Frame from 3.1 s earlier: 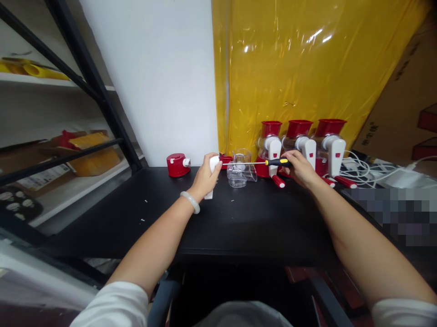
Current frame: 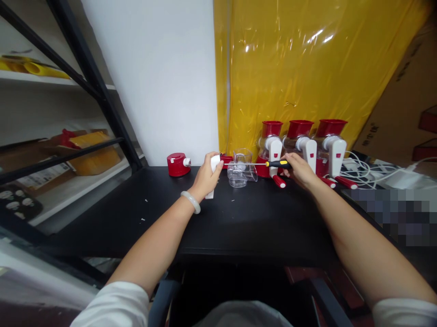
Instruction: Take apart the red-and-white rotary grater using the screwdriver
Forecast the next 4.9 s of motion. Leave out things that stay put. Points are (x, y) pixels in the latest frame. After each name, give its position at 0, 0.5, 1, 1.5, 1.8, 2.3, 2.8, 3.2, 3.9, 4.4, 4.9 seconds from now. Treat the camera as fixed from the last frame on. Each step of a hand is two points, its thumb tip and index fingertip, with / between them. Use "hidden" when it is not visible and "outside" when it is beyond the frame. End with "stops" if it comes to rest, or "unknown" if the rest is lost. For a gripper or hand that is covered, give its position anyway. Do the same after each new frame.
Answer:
right hand: (284, 154)/(284, 160) (286, 159)/(290, 152) (289, 151)/(286, 158) (294, 153)/(294, 153) (291, 149)/(287, 158) (296, 147)/(289, 158) (290, 153)/(290, 157) (286, 152)/(287, 159) (288, 153)/(289, 157) (284, 155)/(286, 158) (286, 152)/(283, 161)

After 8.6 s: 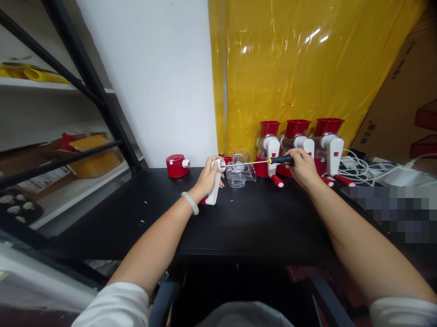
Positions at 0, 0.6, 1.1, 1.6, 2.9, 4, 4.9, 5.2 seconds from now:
black-and-yellow screwdriver: (266, 161) (266, 161) (267, 161) (267, 160) (257, 174) (259, 186) (263, 182) (263, 182)
white crank handle with red grip: (214, 183) (215, 183) (215, 182) (212, 182) (213, 180) (212, 179) (225, 177) (226, 176)
left hand: (218, 161)/(221, 160) (217, 160)/(221, 159) (217, 161)/(222, 159) (221, 165)/(224, 162) (227, 173)/(225, 166) (211, 159)/(220, 159) (230, 176)/(232, 166) (230, 174)/(230, 164)

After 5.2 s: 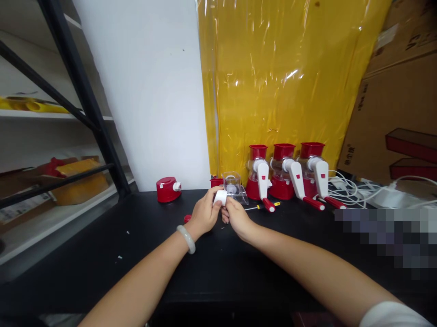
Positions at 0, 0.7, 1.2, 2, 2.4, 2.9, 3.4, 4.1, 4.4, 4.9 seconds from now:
left hand: (220, 200)/(221, 189) (218, 201)/(220, 189) (222, 203)/(219, 182) (222, 205)/(221, 188) (221, 204)/(220, 186) (220, 204)/(219, 186) (221, 205)/(219, 186) (227, 210)/(224, 198) stops
right hand: (221, 196)/(224, 206) (221, 198)/(225, 209) (225, 196)/(227, 205) (224, 196)/(225, 205) (223, 195)/(225, 204) (223, 196)/(226, 205) (224, 197)/(226, 206) (229, 192)/(233, 202) stops

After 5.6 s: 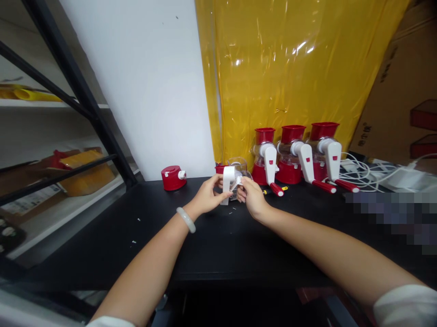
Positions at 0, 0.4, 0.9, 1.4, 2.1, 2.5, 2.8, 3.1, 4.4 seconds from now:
white crank handle with red grip: (227, 183) (226, 182) (213, 180) (223, 179) (184, 187) (190, 192) (188, 187) (209, 173) (225, 196)
thin white crank cover plate: (233, 187) (233, 188) (242, 184) (234, 189) (184, 205) (184, 210) (186, 203) stops
left hand: (233, 193)/(230, 181) (232, 192)/(229, 180) (218, 178)/(217, 177) (234, 194)/(225, 179) (185, 200)/(185, 191) (188, 204)/(187, 195) (192, 196)/(184, 188) (212, 182)/(205, 174) (229, 199)/(225, 192)
right hand: (238, 176)/(243, 187) (239, 176)/(244, 187) (248, 169)/(252, 180) (242, 173)/(242, 182) (237, 177)/(237, 186) (236, 176)/(238, 187) (237, 175)/(238, 186) (237, 181)/(236, 183) (229, 195)/(232, 194)

